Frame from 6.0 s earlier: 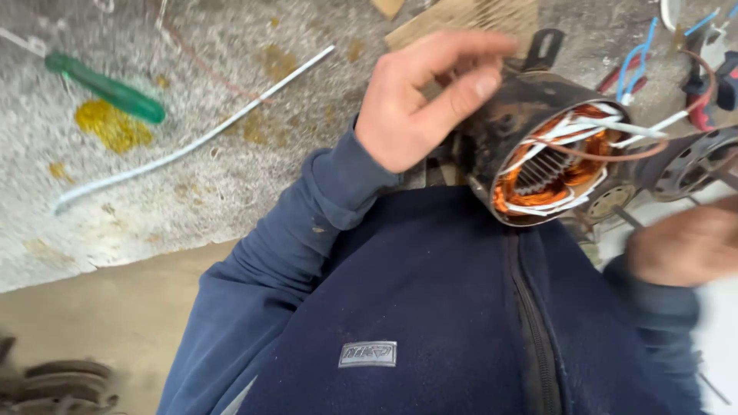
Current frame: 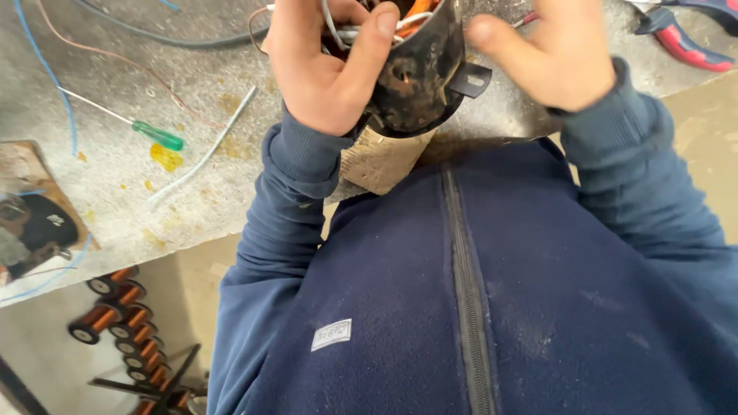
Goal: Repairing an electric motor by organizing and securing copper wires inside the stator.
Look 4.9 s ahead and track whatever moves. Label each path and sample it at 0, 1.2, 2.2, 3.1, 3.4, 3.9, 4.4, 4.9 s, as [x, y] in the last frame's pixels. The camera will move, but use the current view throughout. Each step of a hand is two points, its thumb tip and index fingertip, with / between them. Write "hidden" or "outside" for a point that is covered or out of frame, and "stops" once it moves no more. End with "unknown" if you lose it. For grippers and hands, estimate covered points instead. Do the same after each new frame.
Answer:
black motor stator with copper windings: [404, 60] [376, 62] [378, 61] [381, 64] [376, 74] [381, 70] stops
red-handled needle-nose pliers: [525, 21] [412, 122] [413, 119] [422, 179] [421, 166] [418, 143] [419, 138] [418, 132]
brown motor lead wire: hidden [369, 26] [382, 36] [408, 136] [421, 134] stops
left hand: [385, 16]/outside [346, 2]/outside [356, 10]/outside [336, 9]/[331, 3] [334, 17]/[330, 11] [339, 20]/[334, 14] [349, 25]/[343, 11] [348, 24]/[340, 9]

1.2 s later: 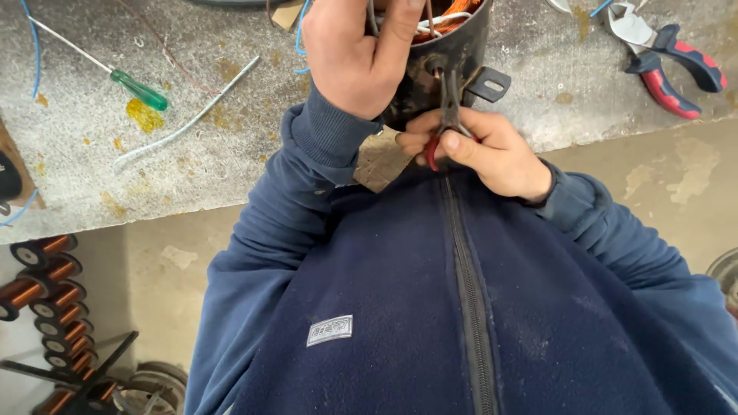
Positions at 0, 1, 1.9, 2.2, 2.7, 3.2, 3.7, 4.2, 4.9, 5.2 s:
black motor stator with copper windings: [429, 55] [434, 54] [433, 58] [425, 67] [430, 64] [433, 63] [431, 61] [414, 60] [402, 94] [395, 97]
red-handled needle-nose pliers: [447, 121] [448, 119] [445, 180] [446, 167] [448, 144] [448, 139] [450, 132] [444, 143] [446, 170] [442, 168]
brown motor lead wire: [430, 17] [435, 31] [431, 137] [445, 137] [445, 137] [446, 139] [444, 134] [445, 171] [437, 212] [425, 209]
left hand: outside outside outside [396, 3]/outside [399, 6]/outside [409, 13]/outside [408, 11]/outside [406, 56]/[404, 22] [391, 154]/[396, 144] [375, 156]/[395, 153]
right hand: [448, 139]/[414, 128] [438, 135]/[431, 144] [455, 164]/[431, 162] [467, 176]/[448, 160] [450, 157]/[414, 144] [447, 155]/[414, 145] [439, 146]/[429, 153] [437, 154]/[430, 155] [446, 179]/[433, 164] [443, 176]/[432, 160]

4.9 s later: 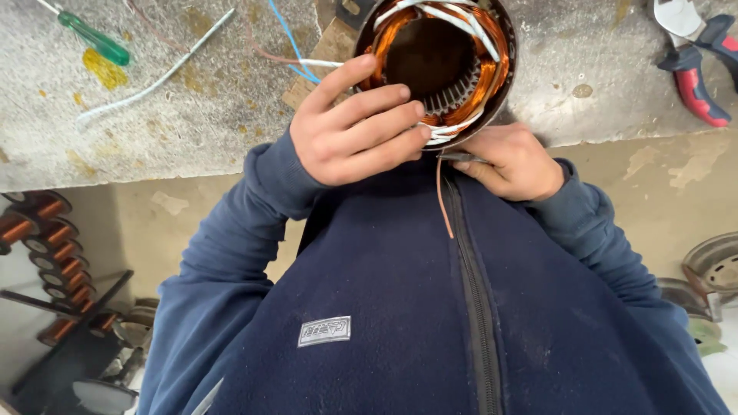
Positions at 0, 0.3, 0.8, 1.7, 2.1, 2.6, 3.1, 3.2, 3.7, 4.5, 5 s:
black motor stator with copper windings: [436, 67] [427, 69] [417, 76] [413, 72] [406, 72] [411, 37] [401, 13] [404, 11] [401, 12] [392, 18] [390, 36]
red-handled needle-nose pliers: [464, 158] [457, 155] [454, 149] [447, 142] [448, 140] [448, 124] [448, 130] [454, 127] [458, 130] [465, 135] [466, 124]
brown motor lead wire: [442, 198] [430, 193] [429, 185] [421, 172] [417, 169] [425, 158] [419, 167] [430, 164] [393, 172] [396, 164] [420, 137]
left hand: [410, 135]/[420, 127] [391, 135]/[417, 136] [388, 126]/[419, 121] [387, 116]/[403, 108] [387, 116]/[398, 100] [388, 103]/[384, 89] [406, 109]/[408, 88] [399, 112]/[412, 89] [403, 115]/[420, 90] [411, 103]/[411, 85] [377, 98]/[401, 66]
right hand: [457, 165]/[446, 146] [454, 161]/[445, 142] [457, 153]/[451, 136] [452, 147]/[447, 129] [469, 139]/[452, 122] [482, 137]/[440, 109] [493, 145]/[444, 112] [497, 145]/[447, 113] [480, 161]/[440, 140] [481, 153]/[430, 132] [476, 130]/[424, 111]

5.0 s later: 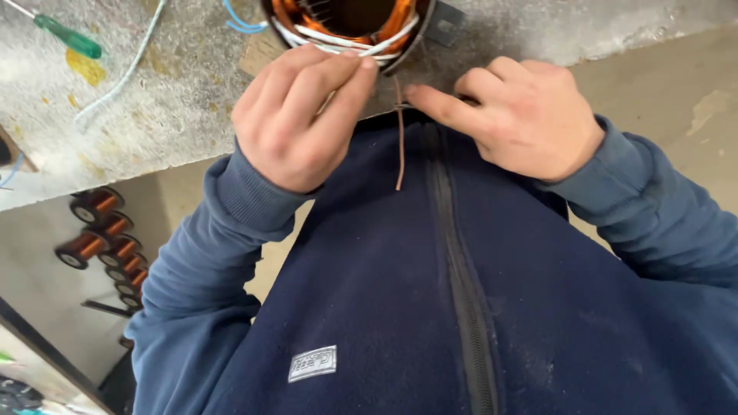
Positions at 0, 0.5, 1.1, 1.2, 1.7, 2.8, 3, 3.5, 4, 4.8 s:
black motor stator with copper windings: [351, 21] [362, 33] [369, 26] [366, 29] [366, 33] [353, 11] [367, 2] outside outside outside
red-handled needle-nose pliers: [459, 104] [463, 114] [437, 115] [434, 114] [444, 119] [445, 106] [450, 104] [477, 86] [507, 34] [528, 9]
brown motor lead wire: [401, 136] [412, 146] [386, 152] [386, 151] [390, 149] [390, 137] [396, 143] [399, 125] [399, 125] [422, 146]
left hand: [349, 94]/[368, 58] [355, 82]/[381, 67] [354, 92]/[379, 74] [354, 92]/[375, 71] [352, 97]/[372, 72] [347, 91]/[357, 59] [345, 90]/[359, 65] [358, 75]/[374, 68] [354, 84]/[371, 70] [357, 79]/[360, 24]
right hand: [472, 108]/[409, 94] [473, 122]/[413, 108] [453, 127]/[395, 110] [454, 123]/[393, 107] [456, 133]/[397, 117] [461, 116]/[402, 102] [462, 117]/[408, 103] [498, 87]/[474, 71] [509, 32]/outside [414, 100]/[415, 112]

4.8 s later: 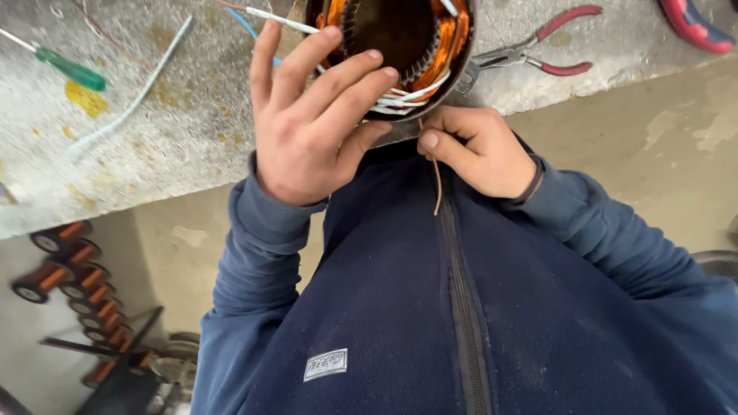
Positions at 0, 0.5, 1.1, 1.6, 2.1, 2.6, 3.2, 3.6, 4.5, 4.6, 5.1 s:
black motor stator with copper windings: [392, 46] [386, 61] [386, 52] [384, 46] [385, 43] [387, 52] [394, 52] [392, 38] [380, 25] stops
brown motor lead wire: [437, 173] [451, 187] [454, 207] [454, 193] [439, 194] [443, 198] [445, 197] [439, 185] [437, 186] [440, 191] [438, 124]
left hand: [379, 120]/[382, 75] [387, 115]/[391, 90] [393, 105]/[382, 85] [350, 108]/[358, 91] [356, 129]/[376, 113] [356, 123]/[358, 113] [360, 116]/[378, 89] [371, 119]/[382, 91] [382, 102]/[374, 81] [385, 95]/[374, 79] [384, 95]/[374, 79]
right hand: [427, 133]/[427, 143] [411, 132]/[412, 130] [415, 132]/[422, 125] [427, 133]/[420, 120] [431, 132]/[429, 120] [430, 136]/[434, 120] [426, 136]/[436, 127] [427, 132]/[429, 122] [422, 120]/[420, 113] [420, 120]/[418, 111] [440, 134]/[431, 121]

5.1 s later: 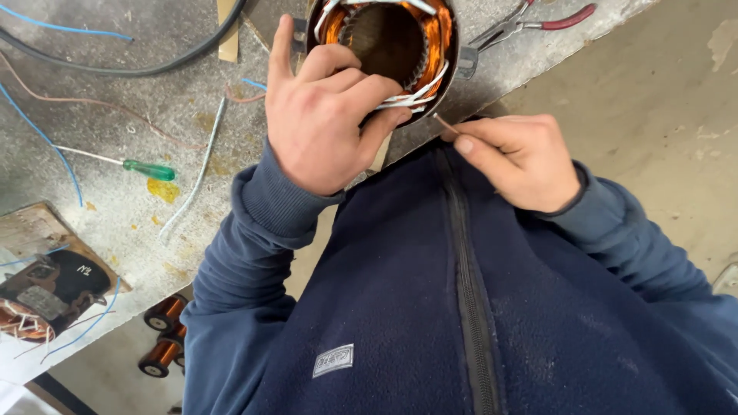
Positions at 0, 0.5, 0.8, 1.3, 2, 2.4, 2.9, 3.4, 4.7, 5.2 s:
black motor stator with copper windings: [383, 53] [379, 54] [377, 49] [400, 53] [418, 61] [414, 59] [411, 64] [407, 60] [400, 64] [386, 64]
brown motor lead wire: [450, 127] [459, 139] [465, 146] [467, 197] [467, 197] [467, 197] [467, 197] [467, 197] [467, 197] [462, 152]
left hand: [400, 113]/[388, 102] [397, 111]/[387, 96] [398, 116]/[387, 97] [375, 143]/[381, 125] [393, 159]/[407, 135] [385, 136]/[385, 102] [385, 144]/[383, 108] [389, 139]/[384, 105] [387, 127]/[379, 113] [391, 130]/[395, 104]
right hand: [462, 140]/[452, 130] [484, 164]/[481, 153] [499, 174]/[496, 150] [492, 163]/[484, 129] [465, 144]/[430, 136] [417, 142]/[420, 96] [415, 148]/[411, 110] [415, 135]/[415, 118] [415, 130]/[411, 113] [458, 134]/[471, 117]

